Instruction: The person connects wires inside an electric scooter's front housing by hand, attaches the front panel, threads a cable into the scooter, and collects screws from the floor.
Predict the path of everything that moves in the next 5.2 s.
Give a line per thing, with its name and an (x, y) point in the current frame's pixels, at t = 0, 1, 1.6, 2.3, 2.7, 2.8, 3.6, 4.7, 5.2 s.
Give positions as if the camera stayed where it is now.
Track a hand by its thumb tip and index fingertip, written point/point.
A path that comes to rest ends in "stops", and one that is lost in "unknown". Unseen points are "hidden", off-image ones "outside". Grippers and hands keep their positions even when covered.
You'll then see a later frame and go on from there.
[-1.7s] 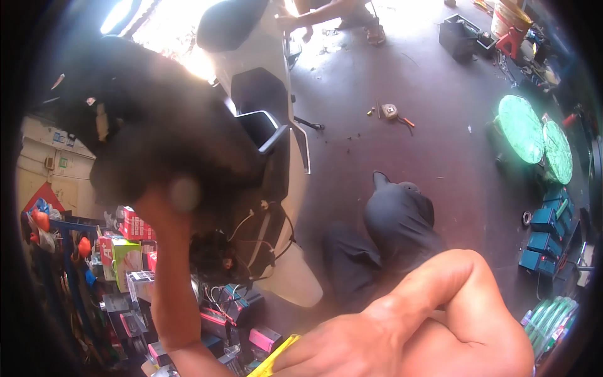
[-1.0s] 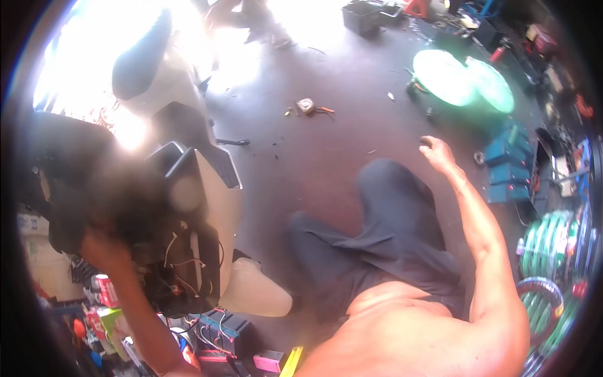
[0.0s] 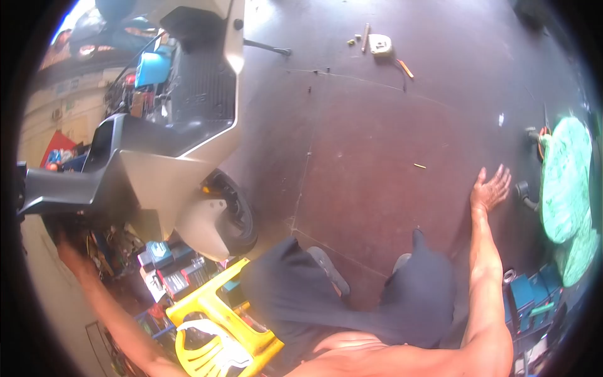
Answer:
left hand: (60, 221)/(63, 211) (278, 284)/(274, 269) (265, 278)/(258, 259) (269, 277)/(261, 257) (262, 275)/(255, 255) (263, 275)/(256, 255) (258, 270)/(249, 257) (260, 275)/(250, 260) (253, 283)/(247, 263)
right hand: (485, 169)/(504, 164) (448, 199)/(485, 187) stops

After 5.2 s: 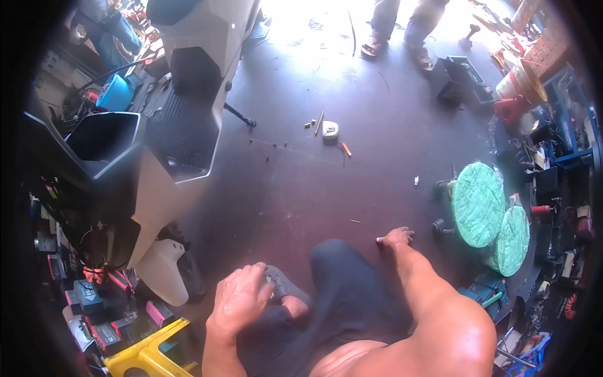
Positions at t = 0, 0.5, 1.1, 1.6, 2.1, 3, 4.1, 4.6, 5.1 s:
long black cable: (353, 34) hidden hidden hidden hidden outside hidden hidden hidden
left hand: (278, 283)/(275, 263) (288, 273)/(281, 259) (309, 286)/(306, 277) outside/(156, 371) unknown
right hand: (388, 240)/(415, 232) (398, 239)/(418, 234) (290, 180)/(294, 166) (308, 356)/(337, 318) unknown

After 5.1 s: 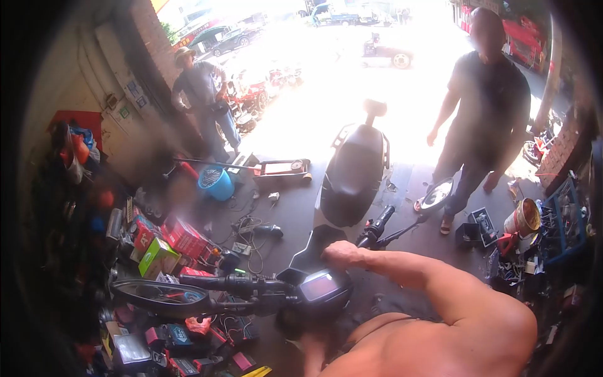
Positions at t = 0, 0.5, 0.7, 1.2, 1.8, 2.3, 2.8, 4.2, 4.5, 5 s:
long black cable: (325, 255) (325, 255) (325, 254) (325, 254) (308, 353) (332, 346) (347, 348) (318, 373) (312, 361) (325, 351)
left hand: (319, 301)/(318, 302) (315, 306)/(314, 309) (312, 312)/(311, 315) (312, 311)/(312, 316) (303, 348)/(307, 349) (303, 334)/(309, 340) (315, 352)/(320, 352) (323, 372)/(318, 363) (311, 351)/(300, 347) (316, 339)/(311, 336)
right hand: (328, 262)/(331, 262) (329, 265)/(331, 264) (332, 264)/(332, 264) (331, 262)/(331, 262) (327, 264)/(326, 259) (326, 262)/(328, 259) (321, 255)/(319, 251) (316, 350)/(305, 359) (351, 356)/(352, 356) (426, 352)/(424, 351)

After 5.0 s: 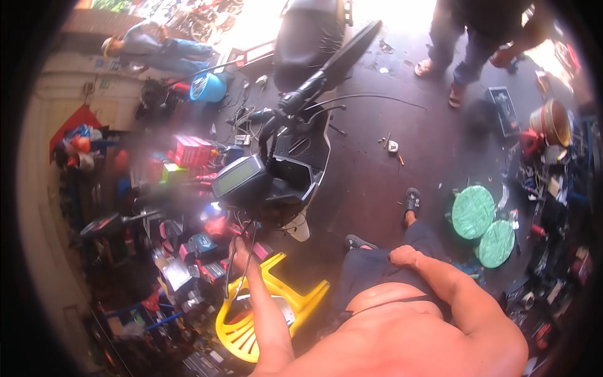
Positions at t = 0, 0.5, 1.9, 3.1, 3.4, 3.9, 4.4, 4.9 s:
long black cable: (251, 250) (250, 278) (252, 285) (324, 74) (319, 62) (333, 166) (345, 176) (333, 138)
left hand: (238, 238)/(239, 233) (246, 240)/(245, 235) (249, 243)/(246, 240) (302, 234)/(300, 230) (304, 223)/(303, 220) (279, 163)/(284, 155) (303, 169)/(307, 168) (279, 195)/(282, 194)
right hand: (392, 264)/(394, 261) (372, 206)/(376, 194) (459, 244)/(463, 241) (317, 61)/(316, 59) (296, 37)/(294, 34) (374, 159)/(365, 155) (405, 179)/(400, 174) (391, 171)/(375, 153)

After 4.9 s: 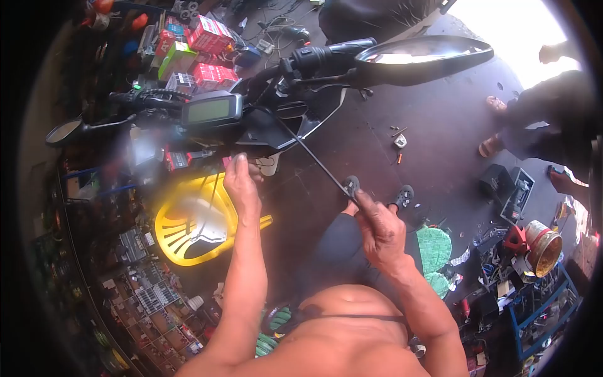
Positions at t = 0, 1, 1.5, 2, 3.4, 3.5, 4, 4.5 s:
long black cable: (316, 160) (276, 115) (305, 97) (311, 99) (329, 92) stops
left hand: (242, 157)/(248, 155) (241, 172)/(232, 164) (256, 156)/(252, 150) (261, 153)/(263, 152) (365, 212)/(364, 203) (378, 200)/(379, 193) (433, 151)/(425, 146) (439, 66)/(405, 66)
right hand: (364, 216)/(359, 192) (234, 144)/(242, 133) (248, 123)/(255, 120) (247, 119)/(255, 120) (467, 203)/(469, 198) (478, 188)/(481, 183) (481, 103)/(480, 104) (465, 4)/(465, 18)

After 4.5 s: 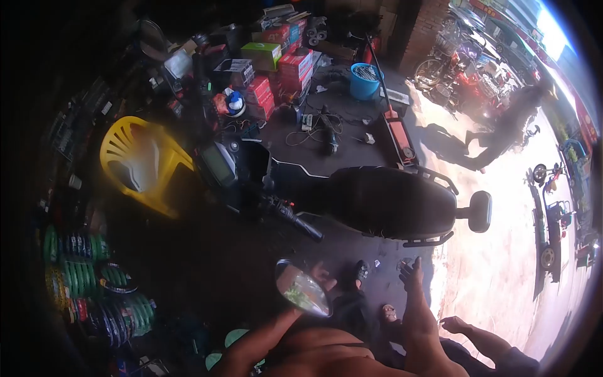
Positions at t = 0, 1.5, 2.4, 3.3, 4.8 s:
left hand: (335, 283)/(323, 263) (329, 290)/(321, 288) (311, 300)/(301, 296) (322, 297)/(309, 289) (293, 344)/(294, 344)
right hand: (419, 258)/(412, 262) (404, 269)/(405, 273) (402, 265)/(401, 267) (396, 267)/(396, 270) (395, 238)/(390, 231)

